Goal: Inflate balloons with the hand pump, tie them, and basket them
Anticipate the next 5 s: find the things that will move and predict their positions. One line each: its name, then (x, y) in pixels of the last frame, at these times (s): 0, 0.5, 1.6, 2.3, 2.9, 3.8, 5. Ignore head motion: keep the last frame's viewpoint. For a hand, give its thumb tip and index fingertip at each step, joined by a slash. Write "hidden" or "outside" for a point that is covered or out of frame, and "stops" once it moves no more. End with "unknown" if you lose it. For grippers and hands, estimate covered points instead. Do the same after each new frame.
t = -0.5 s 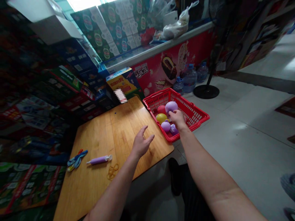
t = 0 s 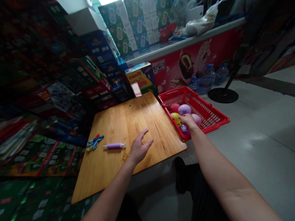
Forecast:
blue balloon with white print: (96, 141) (96, 141) (94, 140) (110, 149) (102, 150) (89, 152) (94, 149)
left hand: (152, 140)/(149, 130) (112, 143)/(110, 139) (87, 141)/(87, 139) (100, 150)/(103, 145) (100, 149)/(103, 148) (88, 151)/(85, 149) (94, 148)/(91, 147)

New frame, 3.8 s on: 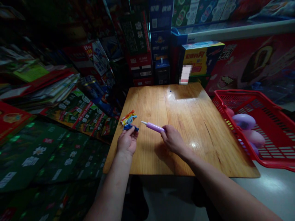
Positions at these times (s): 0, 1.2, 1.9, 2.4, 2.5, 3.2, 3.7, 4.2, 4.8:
purple hand pump: (155, 128) (156, 134) (155, 135) (154, 134) stops
blue balloon with white print: (130, 127) (136, 127) (137, 127) (137, 127) (137, 127) (138, 126) (139, 126) (137, 126) (133, 125)
left hand: (135, 128)/(132, 125) (141, 127)/(138, 124) (142, 128)/(139, 126) (142, 128)/(139, 127) (142, 128)/(139, 127) (143, 129)/(140, 127) (143, 128)/(140, 126) (142, 129)/(140, 126) (140, 130)/(138, 128)
right hand: (163, 131)/(162, 132) (166, 139)/(165, 138) (164, 141)/(164, 138) (162, 140)/(162, 138) (162, 141)/(162, 138) stops

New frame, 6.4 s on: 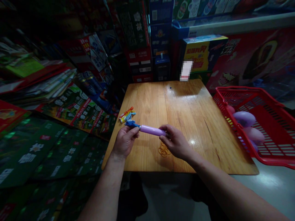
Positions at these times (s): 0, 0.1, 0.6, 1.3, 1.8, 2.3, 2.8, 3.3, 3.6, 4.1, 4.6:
purple hand pump: (153, 131) (152, 131) (152, 129) (150, 124) (151, 125) (149, 124) (149, 126) (150, 126) (140, 122) (149, 124) (150, 126)
blue balloon with white print: (131, 124) (131, 124) (135, 122) (127, 121) (117, 121) (117, 124) (114, 125) (117, 126) (108, 123) (117, 125) (119, 126)
left hand: (139, 128)/(138, 126) (139, 129)/(139, 126) (140, 125)/(142, 120) (136, 122)/(137, 118) (135, 123)/(136, 117) (134, 123)/(136, 119) (136, 125)/(137, 120) (134, 124)/(136, 120) (127, 122)/(130, 118) (133, 123)/(135, 120) (135, 124)/(137, 121)
right hand: (162, 136)/(160, 132) (162, 137)/(160, 132) (160, 135)/(159, 130) (172, 125)/(168, 124) (172, 125)/(170, 123) (168, 125)/(167, 123) (167, 127)/(165, 125) (170, 125)/(168, 123) (176, 123)/(174, 121) (173, 125)/(172, 123) (172, 126)/(170, 124)

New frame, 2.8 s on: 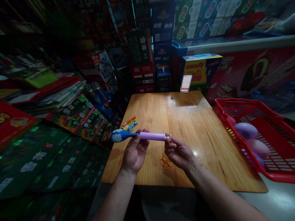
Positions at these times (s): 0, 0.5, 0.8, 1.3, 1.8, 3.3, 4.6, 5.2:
purple hand pump: (152, 136) (153, 137) (144, 133) (152, 135) (153, 137) stops
blue balloon with white print: (119, 136) (122, 136) (114, 133) (122, 135) stops
left hand: (140, 136)/(141, 131) (137, 135)/(140, 130) (131, 132)/(134, 129) (136, 134)/(139, 130) (138, 135)/(141, 131) stops
right hand: (170, 138)/(167, 136) (172, 137)/(170, 134) (178, 134)/(176, 132) (175, 136)/(174, 134) (174, 137)/(173, 135) (174, 138)/(173, 136) (171, 140)/(171, 137) (172, 140)/(171, 137)

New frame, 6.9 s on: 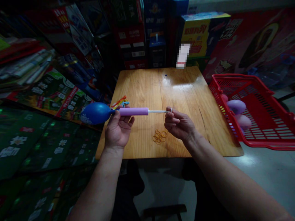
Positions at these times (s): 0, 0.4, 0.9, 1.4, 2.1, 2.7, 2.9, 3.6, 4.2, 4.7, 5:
purple hand pump: (134, 112) (138, 113) (142, 114) (143, 115) (141, 113) (140, 113) (138, 112) (143, 114) (144, 114) (142, 115) (132, 112)
blue balloon with white print: (96, 114) (101, 112) (105, 111) (108, 112) (104, 111) (103, 109) (100, 112) (109, 110) (108, 112) (104, 112) (94, 112)
left hand: (119, 112)/(122, 107) (122, 111)/(126, 108) (126, 112)/(129, 109) (127, 113)/(131, 109) (124, 111)/(128, 108) (123, 111)/(127, 107) (122, 112)/(126, 107) (125, 112)/(129, 108) (128, 113)/(132, 108) (124, 112)/(128, 108) (117, 110)/(122, 106)
right hand: (169, 112)/(169, 110) (167, 113)/(166, 111) (164, 114)/(163, 112) (163, 116)/(161, 113) (167, 113)/(166, 110) (168, 112)/(166, 110) (169, 112)/(168, 110) (164, 114)/(163, 112) (163, 115)/(162, 113) (165, 115)/(164, 112) (168, 112)/(168, 110)

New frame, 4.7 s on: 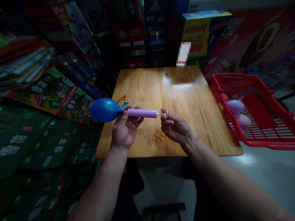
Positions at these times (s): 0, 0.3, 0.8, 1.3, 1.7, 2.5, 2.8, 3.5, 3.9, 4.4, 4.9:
purple hand pump: (142, 114) (132, 110) (134, 111) (139, 111) (144, 114) (141, 112) (144, 115) (144, 113) (145, 114) stops
blue balloon with white print: (104, 110) (94, 110) (96, 110) (101, 110) (105, 110) (103, 111) (107, 110) (105, 108) (109, 109) (107, 111) (108, 112)
left hand: (124, 111)/(128, 106) (117, 109)/(122, 105) (118, 109)/(124, 105) (121, 109)/(128, 105) (128, 111)/(133, 106) (123, 110)/(129, 106) (126, 112)/(131, 107) stops

